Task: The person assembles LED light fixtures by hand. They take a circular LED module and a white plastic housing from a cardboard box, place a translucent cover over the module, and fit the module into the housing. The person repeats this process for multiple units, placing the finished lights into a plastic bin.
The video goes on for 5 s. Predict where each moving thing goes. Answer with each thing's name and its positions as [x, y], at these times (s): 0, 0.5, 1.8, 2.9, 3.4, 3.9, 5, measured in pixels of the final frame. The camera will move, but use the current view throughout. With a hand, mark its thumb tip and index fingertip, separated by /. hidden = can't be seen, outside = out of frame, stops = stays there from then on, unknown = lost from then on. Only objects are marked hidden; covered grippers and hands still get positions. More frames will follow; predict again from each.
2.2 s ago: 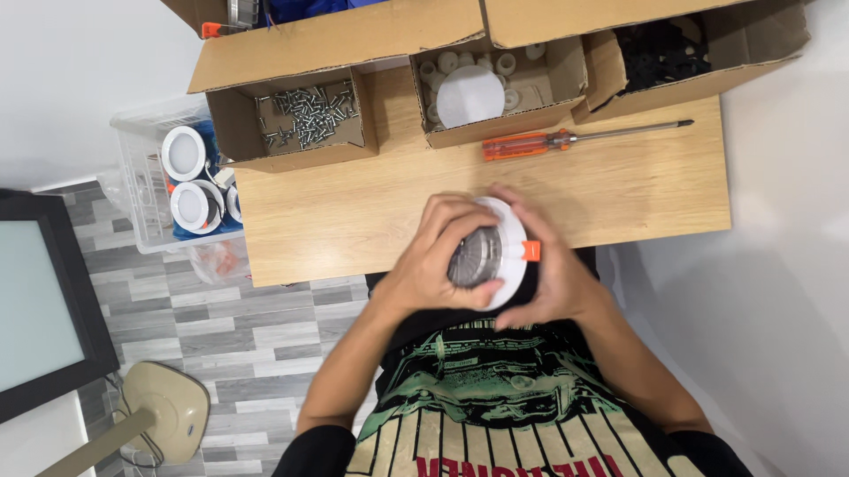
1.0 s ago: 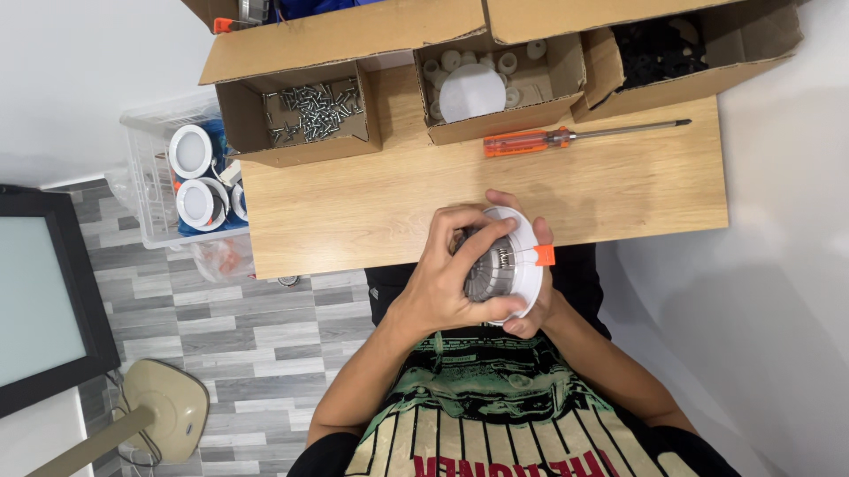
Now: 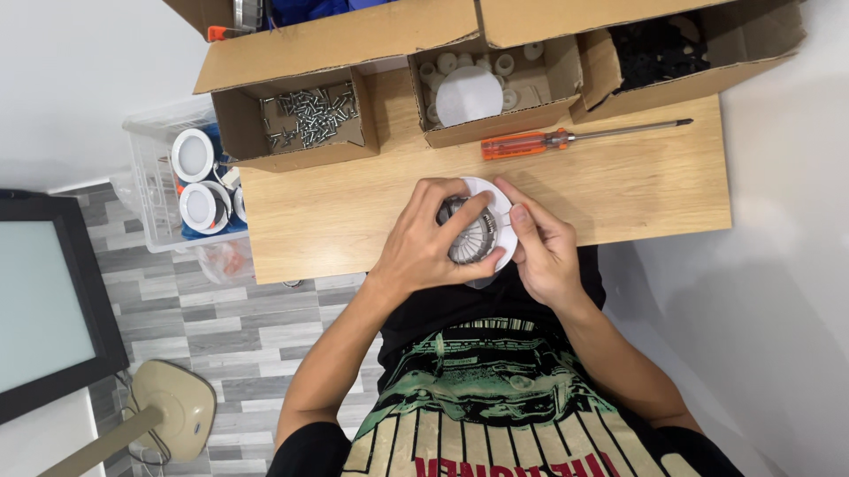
round white downlight with grey finned back and orange clips: [475, 228] [464, 225] [465, 226] [464, 220] [464, 218] [471, 222] [506, 254]
left hand: [500, 244]/[488, 198] [490, 244]/[473, 193] [482, 253]/[480, 190] [486, 242]/[482, 200] [494, 237]/[479, 193] [496, 238]/[480, 199] [506, 272]/[516, 221]
right hand: [512, 217]/[502, 183] [485, 243]/[480, 200] [482, 230]/[476, 205] [480, 228]/[487, 226] [482, 227]/[486, 223] [488, 234]/[494, 200] [505, 313]/[530, 196]

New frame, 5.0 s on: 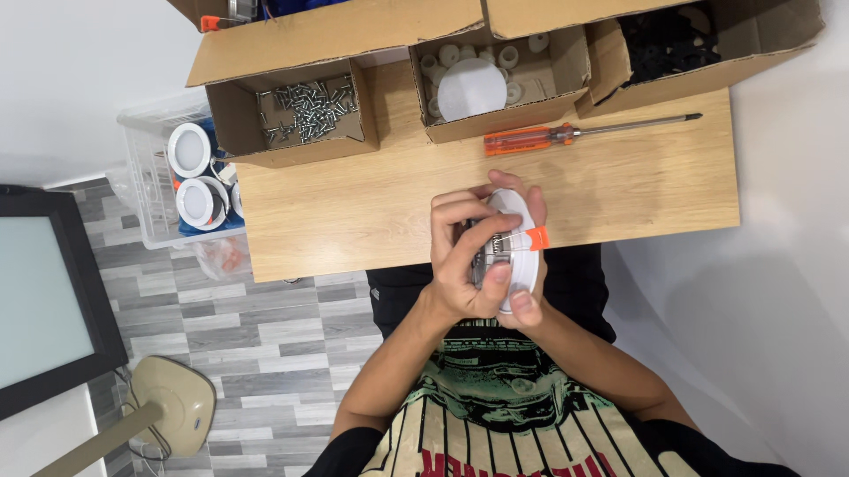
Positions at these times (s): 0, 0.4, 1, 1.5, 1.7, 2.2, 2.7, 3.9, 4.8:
round white downlight with grey finned back and orange clips: [507, 250] [496, 252] [498, 244] [474, 252] [440, 249] [155, 235] [152, 170] [176, 149] [176, 149]
left hand: [506, 269]/[518, 217] [488, 270]/[487, 227] [500, 269]/[489, 225] [461, 294]/[447, 219] [414, 264]/[405, 223] [127, 267]/[128, 248] [148, 187]/[153, 185] [154, 152]/[177, 162] outside
right hand: [506, 311]/[531, 191] [513, 316]/[531, 197] [504, 294]/[513, 183] [440, 303]/[464, 224] [423, 311]/[425, 235] [437, 251]/[442, 190] [440, 247]/[449, 185] [439, 257]/[448, 200] [430, 246]/[437, 225]

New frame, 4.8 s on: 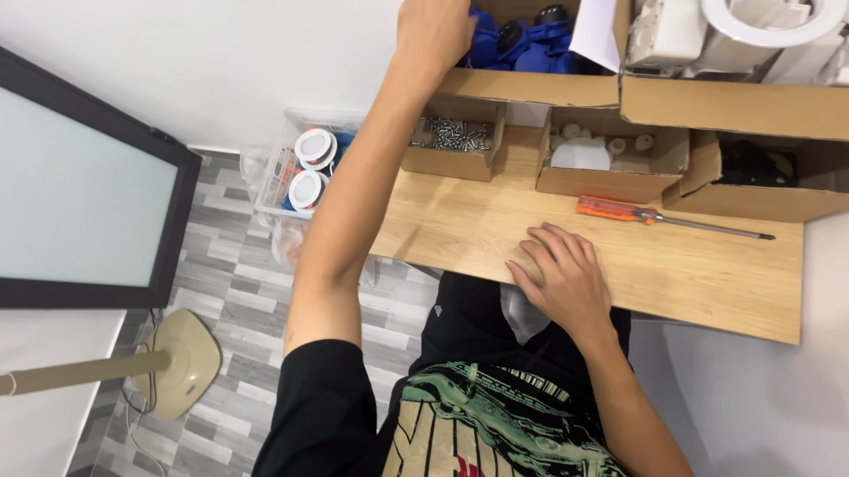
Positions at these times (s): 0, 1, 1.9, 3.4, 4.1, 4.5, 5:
grey LED module with orange clips and black wire: hidden [440, 171] [444, 215] stops
white plastic housing ring: [773, 8] [773, 8] [773, 8] [587, 220] [552, 253] stops
left hand: [460, 19]/[459, 13] [438, 211]/[448, 206] [435, 238]/[447, 236] [579, 286]/[559, 218] [563, 299]/[545, 214] [566, 304]/[548, 219] [572, 300]/[548, 222]
right hand: [511, 262]/[523, 247] [512, 266]/[523, 247] [544, 250]/[551, 241] [636, 226]/[654, 210] [600, 196]/[603, 182] [565, 142]/[576, 146] [566, 143]/[597, 132]

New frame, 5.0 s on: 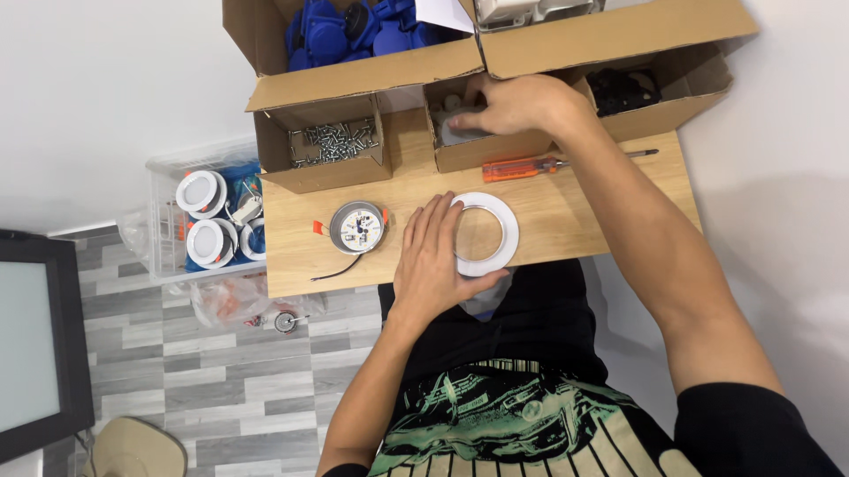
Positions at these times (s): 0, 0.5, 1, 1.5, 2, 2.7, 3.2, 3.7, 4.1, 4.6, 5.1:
translucent white cover disc: [459, 129] [459, 129] [464, 126] [475, 121] [484, 198] [479, 222] stops
left hand: [506, 271]/[458, 203] [508, 269]/[459, 202] [508, 270]/[457, 201] [502, 272]/[454, 203] [502, 246]/[459, 193] [500, 255]/[476, 204] [495, 254]/[468, 201] [492, 258]/[471, 206] [494, 258]/[473, 212] [496, 259]/[478, 225] [491, 261]/[480, 249]
right hand: [449, 119]/[476, 98] [474, 144]/[485, 107] [477, 125]/[488, 108] [501, 116]/[507, 117] [507, 198]/[505, 165] [504, 226]/[498, 199] [515, 207]/[513, 187] [513, 210]/[513, 192] [513, 209]/[514, 193] [508, 226]/[503, 213] [494, 246]/[492, 242]

